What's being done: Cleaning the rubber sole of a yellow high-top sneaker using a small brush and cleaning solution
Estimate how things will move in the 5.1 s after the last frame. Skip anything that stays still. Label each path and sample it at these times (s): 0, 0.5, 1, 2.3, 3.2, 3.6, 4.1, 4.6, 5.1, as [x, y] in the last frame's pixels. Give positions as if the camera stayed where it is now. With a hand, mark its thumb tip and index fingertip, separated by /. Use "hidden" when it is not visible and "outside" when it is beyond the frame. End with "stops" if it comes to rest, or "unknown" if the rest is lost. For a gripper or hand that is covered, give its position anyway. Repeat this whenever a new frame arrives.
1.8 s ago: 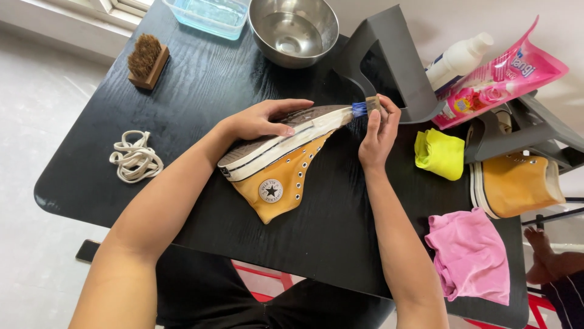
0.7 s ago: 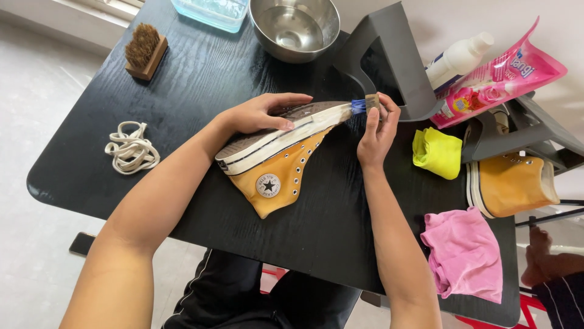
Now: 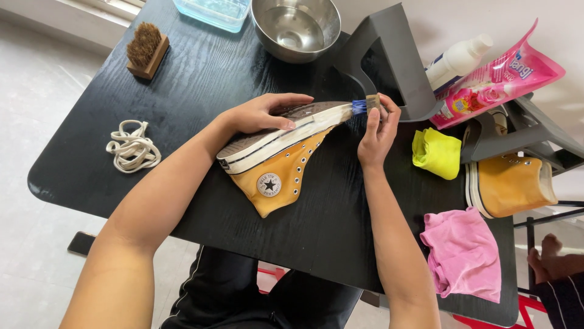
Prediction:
wooden scrub brush with blue bristles: [368, 104] [368, 104] [369, 104] [358, 109] stops
right hand: [376, 111]/[380, 99] [377, 110]/[381, 99] [376, 110]/[380, 99] [357, 116]/[371, 101] stops

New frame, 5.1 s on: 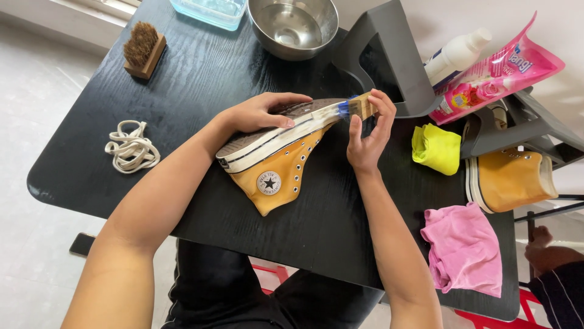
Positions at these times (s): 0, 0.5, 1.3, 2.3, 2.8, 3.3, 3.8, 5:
right hand: [357, 116]/[370, 99] [364, 111]/[374, 97] [359, 113]/[372, 97] [361, 111]/[372, 96] [362, 110]/[375, 97] [362, 108]/[376, 95] [340, 121]/[360, 99] [350, 115]/[368, 97]

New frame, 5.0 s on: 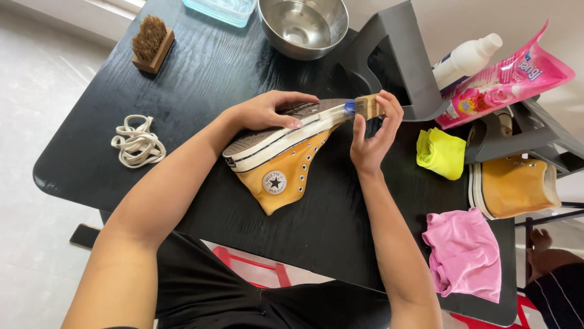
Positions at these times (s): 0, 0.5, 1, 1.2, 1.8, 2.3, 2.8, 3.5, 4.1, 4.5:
wooden scrub brush with blue bristles: [364, 106] [373, 103] [372, 104] [373, 103] [374, 103] [352, 111] [345, 117] [353, 113] stops
right hand: [359, 116]/[378, 98] [377, 111]/[385, 97] [378, 111]/[385, 98] [379, 110]/[385, 97] [380, 111]/[387, 97] [336, 127]/[358, 107] [327, 131]/[346, 112] [335, 130]/[355, 108] [336, 129]/[356, 108] [339, 124]/[358, 107]

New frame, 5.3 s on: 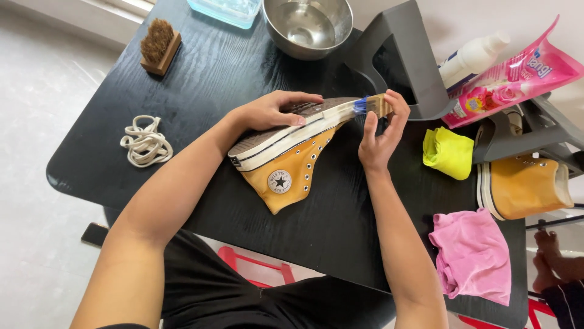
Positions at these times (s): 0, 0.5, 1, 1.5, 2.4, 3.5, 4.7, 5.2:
wooden scrub brush with blue bristles: [372, 105] [374, 104] [374, 105] [377, 105] [368, 105] [351, 107] [371, 101] [365, 107]
right hand: [373, 112]/[386, 97] [374, 110]/[386, 95] [374, 112]/[386, 96] [375, 111]/[387, 97] [363, 114]/[379, 95] [337, 120]/[356, 97] [373, 109]/[385, 92] [361, 114]/[378, 97]

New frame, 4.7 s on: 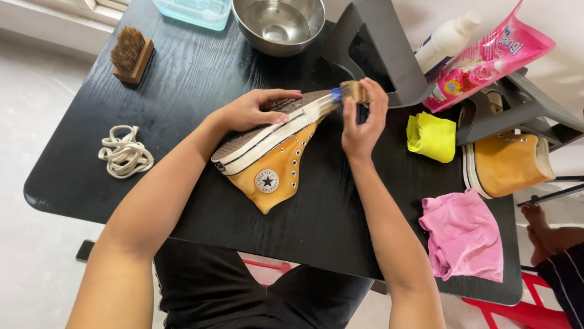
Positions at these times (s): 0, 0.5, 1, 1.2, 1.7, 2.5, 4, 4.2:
wooden scrub brush with blue bristles: [349, 92] [343, 98] [337, 102] [333, 104] [305, 120] [328, 105] [341, 99] [341, 99]
right hand: [351, 100]/[362, 82] [340, 106]/[355, 87] [331, 113]/[346, 92] [319, 119]/[337, 97] [284, 142]/[299, 120] [311, 120]/[331, 101] [336, 108]/[352, 90] [336, 108]/[352, 90]

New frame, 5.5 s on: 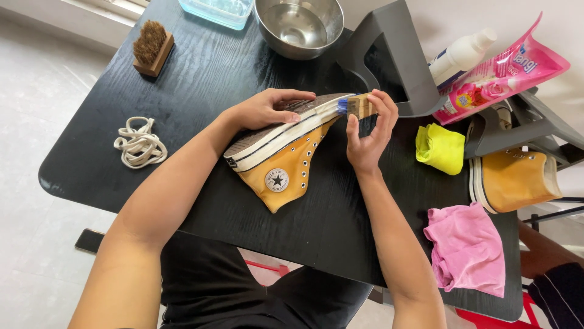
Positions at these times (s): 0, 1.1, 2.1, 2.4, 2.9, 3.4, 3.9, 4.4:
wooden scrub brush with blue bristles: [357, 106] [356, 107] [368, 102] [364, 103] [356, 106] [350, 109] [351, 108] [362, 105]
right hand: [352, 114]/[368, 97] [351, 115]/[368, 98] [370, 108]/[380, 95] [362, 111]/[375, 95] [349, 115]/[367, 97] [338, 121]/[358, 100] [344, 119]/[361, 100] [360, 112]/[374, 96]

